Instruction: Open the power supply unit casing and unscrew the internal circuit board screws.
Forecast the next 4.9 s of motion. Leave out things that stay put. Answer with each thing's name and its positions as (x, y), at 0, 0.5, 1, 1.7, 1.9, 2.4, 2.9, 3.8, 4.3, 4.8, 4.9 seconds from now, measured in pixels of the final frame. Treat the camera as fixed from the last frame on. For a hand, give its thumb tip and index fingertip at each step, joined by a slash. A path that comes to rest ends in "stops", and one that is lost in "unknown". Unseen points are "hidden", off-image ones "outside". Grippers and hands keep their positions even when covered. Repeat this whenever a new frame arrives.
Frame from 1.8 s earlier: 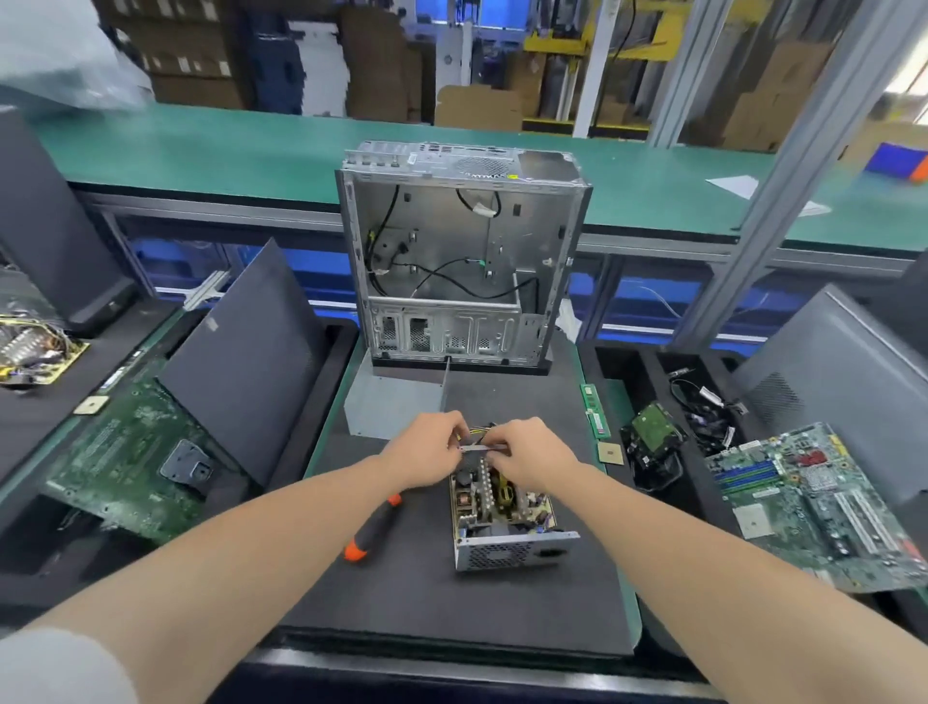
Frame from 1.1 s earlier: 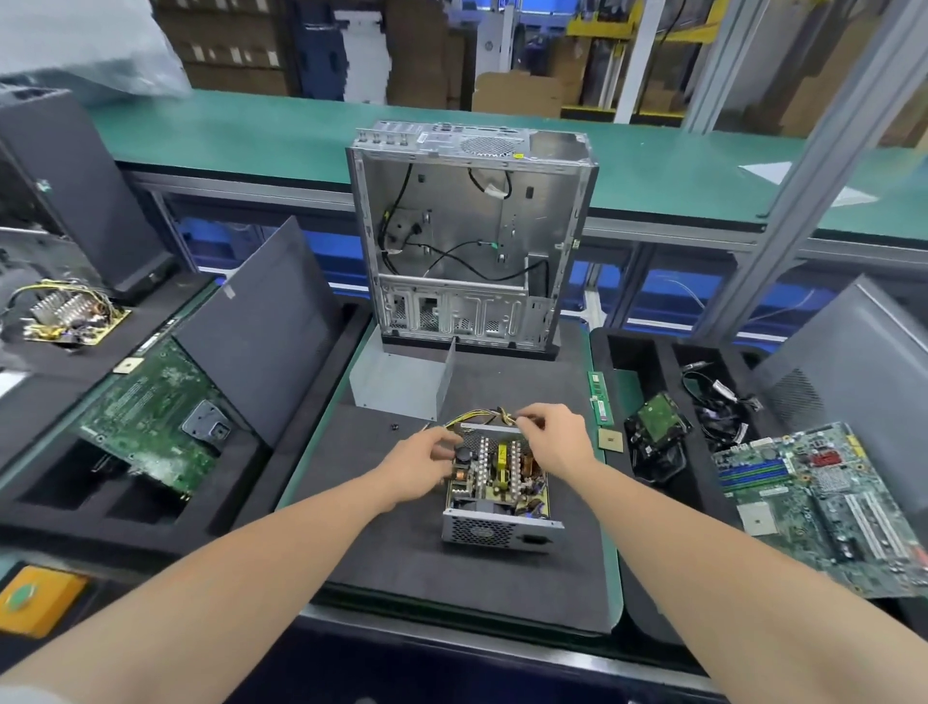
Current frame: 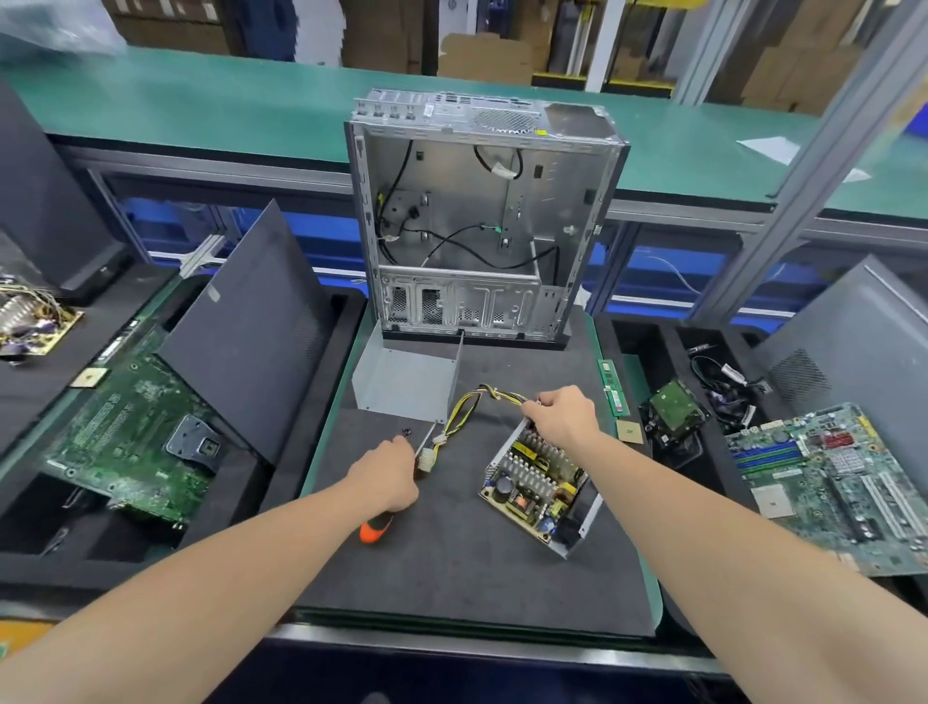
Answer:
orange and black screwdriver: (389, 507) (443, 504) (643, 415) (570, 503) (534, 514) (508, 508) stops
left hand: (405, 481)/(395, 459) (449, 456)/(441, 452) (530, 375)/(522, 387) (464, 466)/(517, 469) (464, 474)/(514, 471) (475, 479)/(509, 471) (478, 474)/(513, 469) (479, 479)/(515, 469) stops
right hand: (530, 407)/(538, 430) (518, 403)/(520, 409) (560, 383)/(564, 366) (510, 434)/(530, 422) (501, 446)/(519, 431) (495, 441)/(514, 429) stops

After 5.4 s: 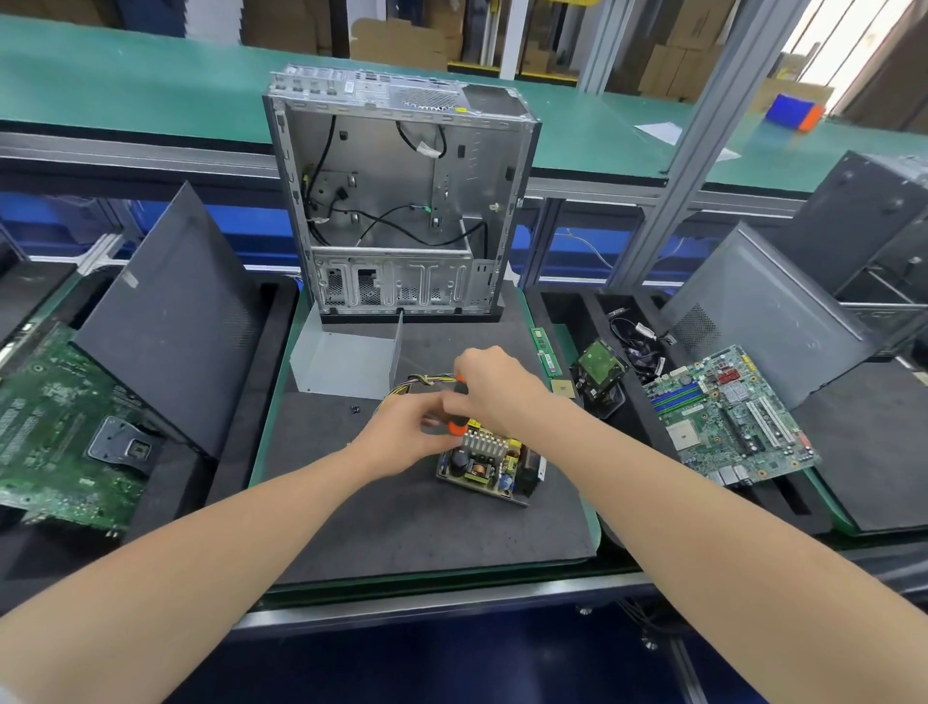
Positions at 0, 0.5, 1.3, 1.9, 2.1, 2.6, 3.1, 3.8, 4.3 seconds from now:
left hand: (458, 441)/(461, 427) (478, 439)/(464, 445) (472, 435)/(462, 443) (469, 431)/(464, 436) (472, 434)/(466, 444) (472, 430)/(472, 432) stops
right hand: (451, 396)/(472, 395) (461, 425)/(451, 420) (458, 418)/(464, 407) (458, 412)/(469, 403) (453, 407)/(467, 397) (457, 409)/(466, 400) (460, 389)/(466, 390) (461, 385)/(470, 386) (447, 408)/(457, 397)

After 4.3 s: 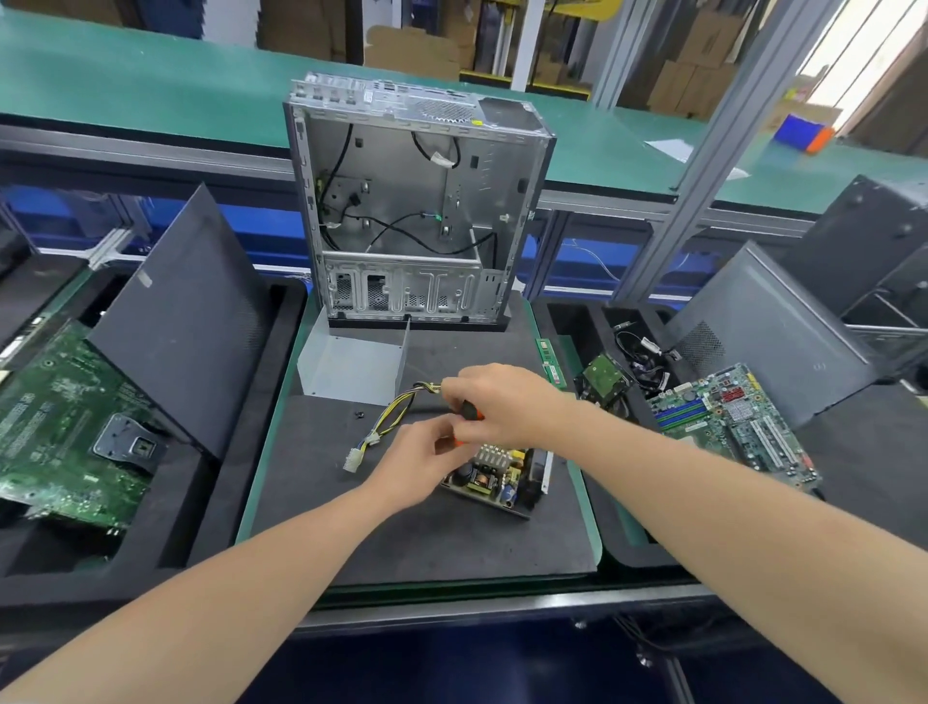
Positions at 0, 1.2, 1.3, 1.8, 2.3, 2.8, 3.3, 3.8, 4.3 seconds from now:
left hand: (476, 441)/(475, 446) (470, 446)/(468, 432) stops
right hand: (454, 418)/(464, 408) (461, 417)/(463, 407) (466, 429)/(457, 413) (453, 406)/(473, 401) (460, 435)/(452, 417) (461, 424)/(455, 408) (441, 392)/(482, 391) (464, 431)/(453, 411) (450, 404)/(465, 391)

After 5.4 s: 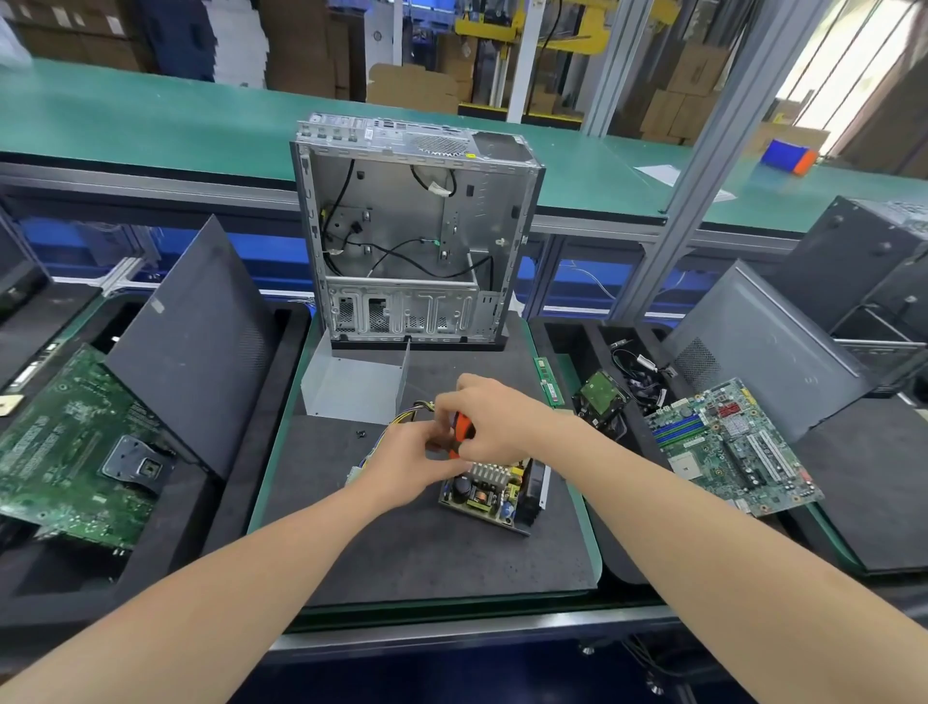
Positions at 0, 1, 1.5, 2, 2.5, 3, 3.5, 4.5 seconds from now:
left hand: (468, 466)/(460, 453) (471, 467)/(469, 452) (413, 495)/(430, 488) (415, 494)/(441, 473) (415, 482)/(454, 463) (437, 461)/(456, 447) (472, 461)/(469, 454) (472, 463)/(467, 458)
right hand: (455, 446)/(449, 431) (444, 418)/(474, 416) (456, 432)/(460, 416) (456, 438)/(460, 420) (455, 436)/(460, 421) (453, 425)/(462, 415) (444, 425)/(473, 416) (456, 432)/(458, 422)

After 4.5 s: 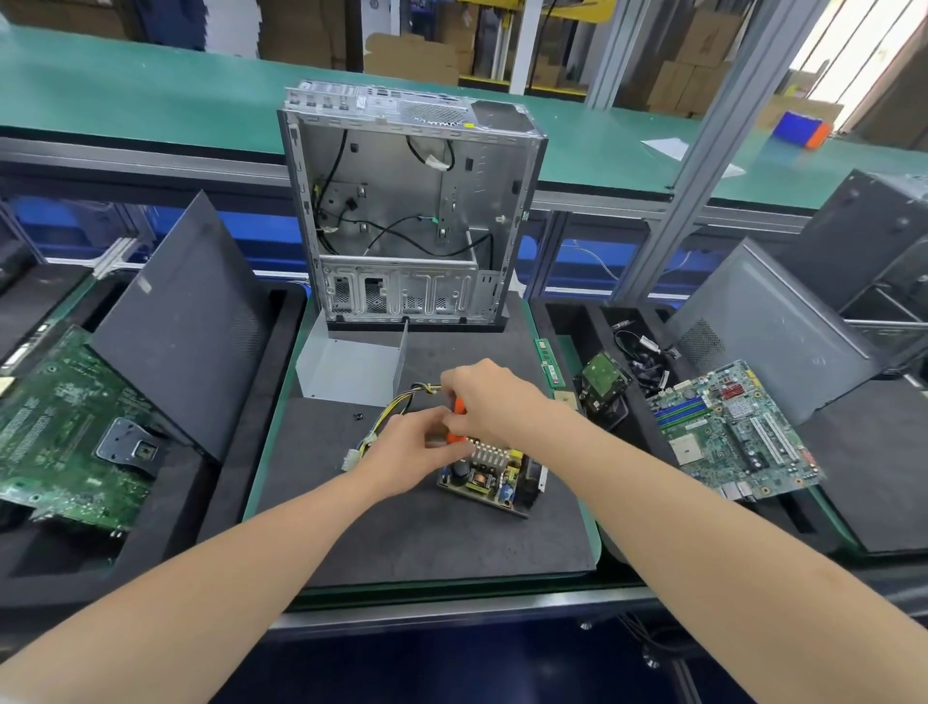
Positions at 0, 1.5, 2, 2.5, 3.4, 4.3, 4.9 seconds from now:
left hand: (471, 446)/(465, 440) (429, 488)/(434, 450) (438, 488)/(431, 490) stops
right hand: (454, 414)/(456, 404) (447, 414)/(455, 401) (464, 426)/(452, 413) (440, 400)/(470, 392) (450, 431)/(456, 410) (442, 425)/(457, 404) (462, 438)/(449, 430)

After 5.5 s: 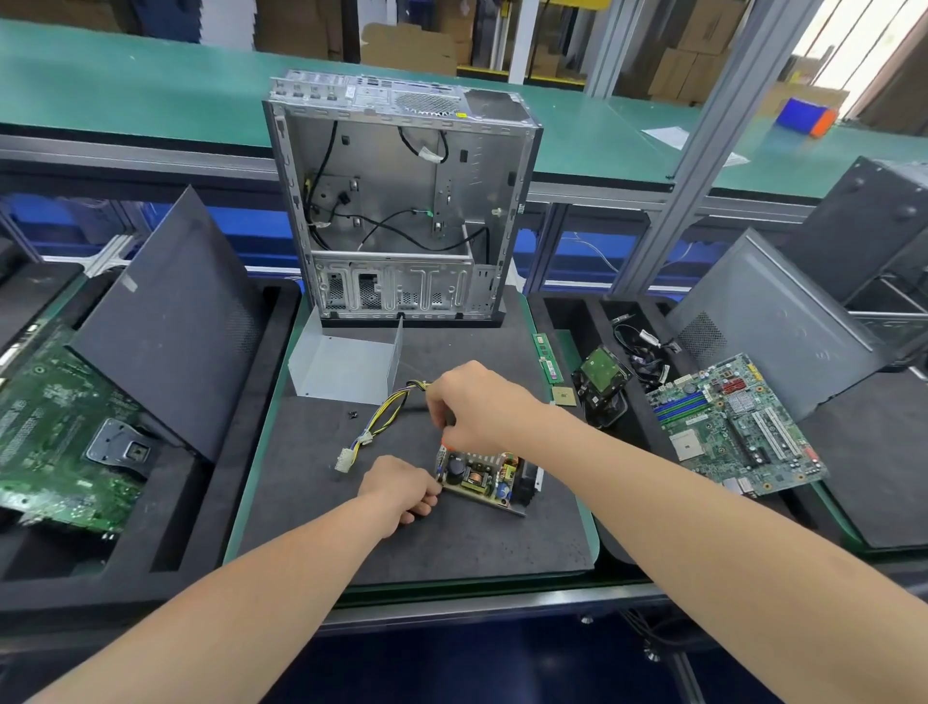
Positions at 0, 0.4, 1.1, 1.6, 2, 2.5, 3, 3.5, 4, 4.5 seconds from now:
left hand: (432, 490)/(431, 494) (432, 490)/(431, 494) (434, 492)/(431, 494) (436, 480)/(430, 489) (437, 476)/(435, 491) (435, 478)/(431, 490) (434, 475)/(429, 486) (434, 474)/(431, 488) stops
right hand: (456, 428)/(444, 427) (456, 424)/(449, 424) (462, 421)/(451, 423) (462, 423)/(453, 423) (464, 420)/(454, 417) (456, 415)/(450, 415) (459, 412)/(453, 412) (457, 410)/(450, 409) stops

